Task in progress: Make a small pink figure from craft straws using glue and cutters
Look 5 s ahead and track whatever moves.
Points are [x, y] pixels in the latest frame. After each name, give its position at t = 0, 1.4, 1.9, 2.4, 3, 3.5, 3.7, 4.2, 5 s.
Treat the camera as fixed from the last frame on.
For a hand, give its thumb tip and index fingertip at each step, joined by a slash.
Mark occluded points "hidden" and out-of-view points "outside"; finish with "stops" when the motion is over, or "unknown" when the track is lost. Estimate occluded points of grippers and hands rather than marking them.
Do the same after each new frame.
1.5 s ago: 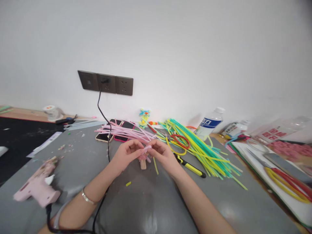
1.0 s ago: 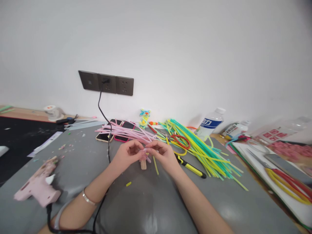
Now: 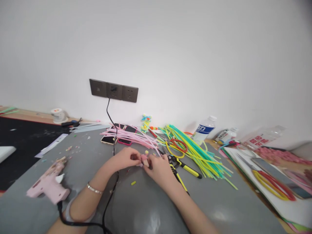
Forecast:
pink hot glue gun: [48, 183] hidden [144, 131] [160, 143] [160, 143] [161, 143] [162, 143] [163, 143] [165, 145]
small pink craft figure: [144, 159] [143, 143] [140, 139] [138, 135] stops
left hand: [141, 161]/[141, 164] [147, 146]/[146, 145] [144, 145]/[143, 145] [141, 140]/[139, 139] stops

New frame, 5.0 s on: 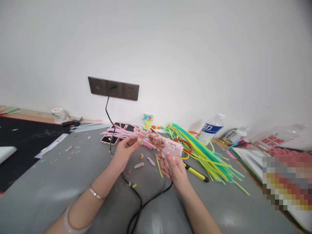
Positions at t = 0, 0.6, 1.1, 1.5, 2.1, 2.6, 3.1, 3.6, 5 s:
pink hot glue gun: [167, 146] [166, 146] [166, 146] [119, 152] [49, 178] [58, 180] stops
small pink craft figure: [140, 136] [140, 137] [139, 136] [142, 138] [146, 140] [143, 137] [144, 137] [144, 138] [149, 143]
short pink straw piece: [151, 161] [151, 161] [151, 161] [151, 161] [151, 161] [150, 161] [149, 161] [155, 145] [155, 144]
right hand: [168, 155]/[157, 158] [166, 154]/[156, 159] [166, 154]/[157, 158] [120, 175]/[129, 142] [54, 190]/[63, 159] [146, 161]/[144, 163] [150, 162]/[151, 163] [154, 144]/[156, 144] [155, 146]/[156, 150]

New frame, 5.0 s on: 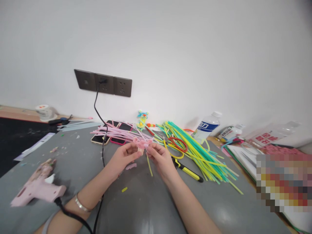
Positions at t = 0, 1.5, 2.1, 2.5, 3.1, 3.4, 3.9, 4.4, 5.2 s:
small pink craft figure: [141, 144] [142, 144] [142, 144] [143, 144] [143, 145] [141, 144] [145, 143] [156, 140] [152, 140]
short pink straw piece: [147, 145] [148, 147] [148, 148] [149, 148] [149, 148] [148, 148] [151, 148] [161, 144] [158, 144]
short pink straw piece: [131, 166] [131, 166] [131, 166] [131, 166] [131, 166] [131, 166] [131, 166] [134, 166] [138, 154]
left hand: [145, 152]/[143, 149] [144, 154]/[143, 152] [145, 153]/[143, 150] [145, 153]/[144, 151] [144, 153]/[143, 152] [143, 151]/[141, 147] [143, 151]/[139, 155] [136, 167]/[133, 167] [140, 153]/[137, 156]
right hand: [147, 147]/[148, 151] [148, 147]/[149, 152] [147, 147]/[149, 152] [148, 148]/[150, 152] [148, 149]/[151, 152] [147, 149]/[151, 151] [143, 151]/[141, 149] [153, 144]/[151, 142] [149, 145]/[146, 144]

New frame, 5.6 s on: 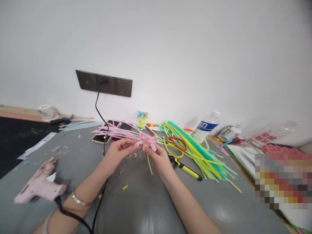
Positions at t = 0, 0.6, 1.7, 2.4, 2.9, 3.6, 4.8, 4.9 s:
small pink craft figure: [147, 140] [144, 142] [140, 144] [141, 143] [140, 145] stops
short pink straw piece: [153, 146] [149, 148] [147, 149] [148, 146] stops
short pink straw piece: [138, 144] [138, 144] [136, 148] [135, 149] [134, 152] stops
left hand: [139, 146]/[138, 143] [139, 146]/[138, 147] [139, 148]/[130, 153] [137, 144]/[135, 153] [139, 148]/[132, 157] [139, 148]/[134, 155] stops
right hand: [145, 147]/[143, 146] [141, 149]/[141, 149] stops

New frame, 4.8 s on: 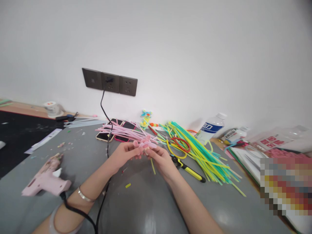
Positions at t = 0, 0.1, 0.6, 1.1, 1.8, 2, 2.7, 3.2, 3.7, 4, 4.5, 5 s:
small pink craft figure: [143, 145] [144, 144] [144, 144] [144, 144] [147, 141] [146, 141] [145, 145] [144, 145] [145, 143] [146, 143] [150, 140] [141, 141]
short pink straw piece: [140, 151] [140, 152] [139, 150] [138, 150] [142, 145] [142, 146] [139, 151] [139, 151] [140, 149] [141, 148] [145, 143] hidden
left hand: [144, 148]/[140, 154] [144, 148]/[139, 155] [144, 147]/[137, 154] [144, 149]/[136, 156] [142, 141]/[141, 151] [144, 144]/[140, 150] [144, 148]/[137, 154] [144, 148]/[136, 154] [144, 147]/[138, 154] [144, 144]/[142, 148] [147, 150]/[146, 144] [143, 147]/[138, 147]
right hand: [146, 150]/[143, 149] [146, 150]/[143, 148] [146, 150]/[144, 149] [146, 150]/[143, 150] [148, 147]/[146, 146] [147, 148]/[145, 146] [146, 150]/[144, 147] [145, 150]/[143, 146] [147, 149]/[145, 147] [147, 148]/[146, 146] [147, 148]/[146, 144] [146, 148]/[149, 148]

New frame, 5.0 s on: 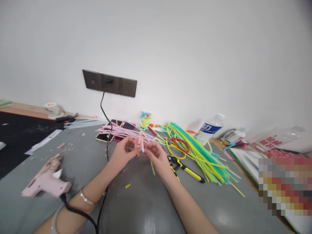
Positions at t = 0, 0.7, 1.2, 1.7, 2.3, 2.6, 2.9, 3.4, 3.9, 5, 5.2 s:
small pink craft figure: [140, 142] [142, 142] [143, 143] [146, 143] [146, 145] [146, 145] [146, 145] [146, 145] [146, 145] [147, 144] [144, 140]
left hand: [142, 148]/[137, 148] [140, 147]/[136, 148] [139, 147]/[136, 148] [142, 149]/[140, 147] [142, 149]/[144, 146] [142, 148]/[141, 150] [142, 148]/[141, 150] [141, 148]/[141, 151] [141, 149]/[141, 150] [142, 149]/[142, 148] [140, 144]/[140, 141]
right hand: [145, 149]/[148, 148] [143, 150]/[144, 147] [145, 149]/[146, 150] [146, 148]/[147, 149] [153, 148]/[150, 150] stops

